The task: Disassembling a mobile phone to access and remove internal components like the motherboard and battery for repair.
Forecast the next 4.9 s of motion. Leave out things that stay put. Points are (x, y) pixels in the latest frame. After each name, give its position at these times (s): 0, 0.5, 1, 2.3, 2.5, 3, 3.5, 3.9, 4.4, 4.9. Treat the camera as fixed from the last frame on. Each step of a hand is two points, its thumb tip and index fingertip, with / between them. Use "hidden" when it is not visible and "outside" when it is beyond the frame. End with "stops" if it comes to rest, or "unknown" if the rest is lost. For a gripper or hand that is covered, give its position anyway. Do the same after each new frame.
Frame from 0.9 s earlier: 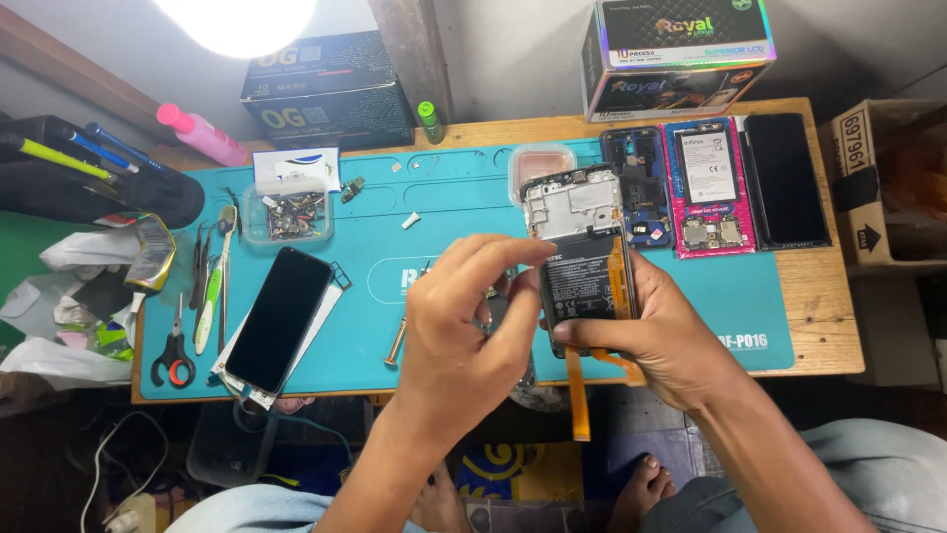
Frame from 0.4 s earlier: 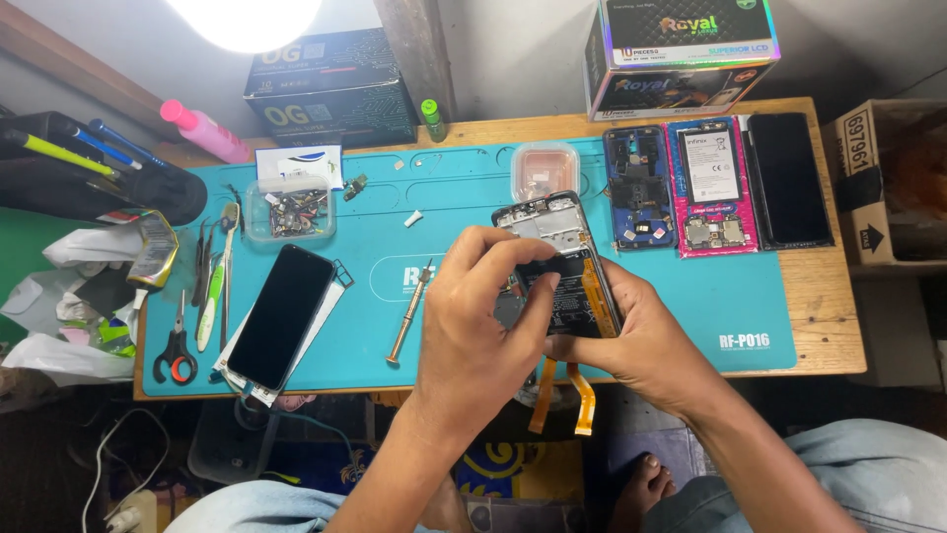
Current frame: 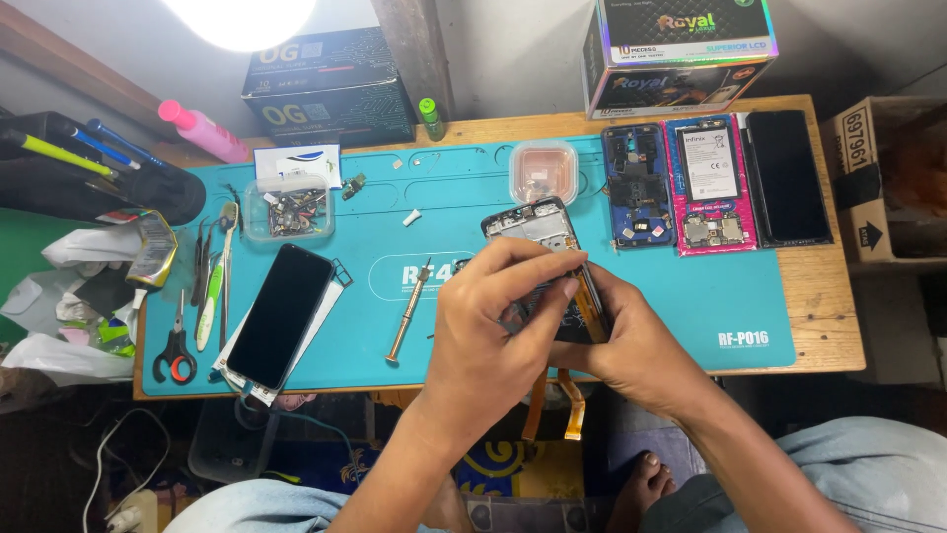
opened phone frame with orange flex cables: (550, 266) (561, 262) (558, 260) (562, 260) (562, 264) (580, 264) (595, 250) (639, 281) (567, 301) (584, 341)
black phone battery with orange strip: (571, 305) (572, 290) (564, 292) (570, 289) (570, 293) (496, 234) (421, 220) (439, 225) (455, 232) (534, 258)
left hand: (568, 279)/(585, 256) (550, 275)/(553, 258) (577, 279)/(562, 246) (553, 291)/(547, 245) (552, 292)/(542, 255) (472, 226)/(476, 209) (418, 216)/(416, 188) (440, 222)/(439, 197) (463, 234)/(455, 205) (524, 254)/(535, 225)
right hand: (535, 340)/(530, 262) (539, 345)/(539, 251) (544, 341)/(544, 230) (554, 351)/(549, 251) (557, 353)/(545, 255) (572, 356)/(556, 253) (652, 236)/(565, 215) (613, 286)/(635, 229) (530, 330)/(587, 239) (583, 274)/(576, 225)

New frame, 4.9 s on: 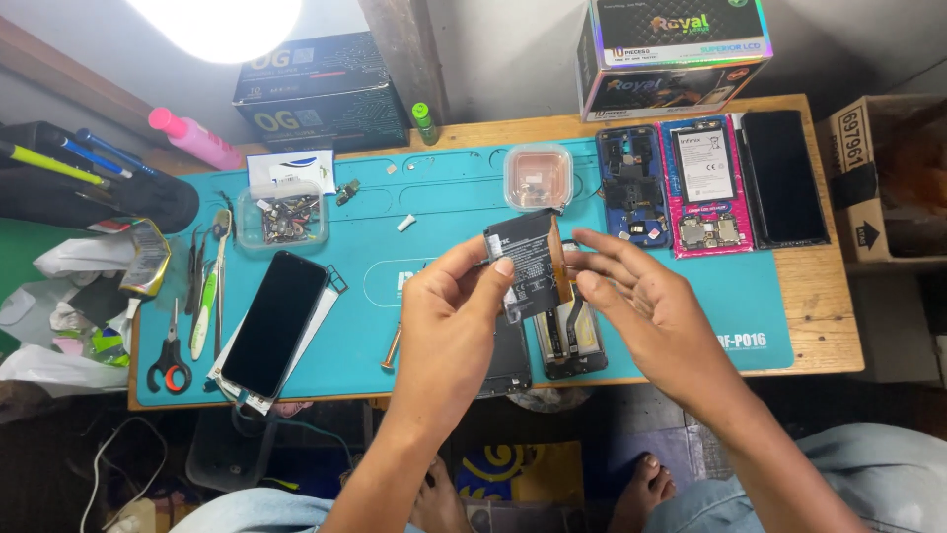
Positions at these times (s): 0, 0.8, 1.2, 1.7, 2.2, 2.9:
black phone battery with orange strip: (528, 265) (573, 281) (568, 280) (569, 285) (577, 289) (577, 330)
left hand: (518, 261)/(529, 231) (541, 266)/(546, 283) (544, 262)/(533, 231) (556, 282)/(568, 273) (567, 286)/(571, 267) (576, 284)/(580, 280)
right hand: (579, 280)/(571, 231) (614, 260)/(543, 283) (581, 295)/(551, 259) (582, 293)/(602, 284) (622, 256)/(607, 272) (593, 283)/(595, 309)

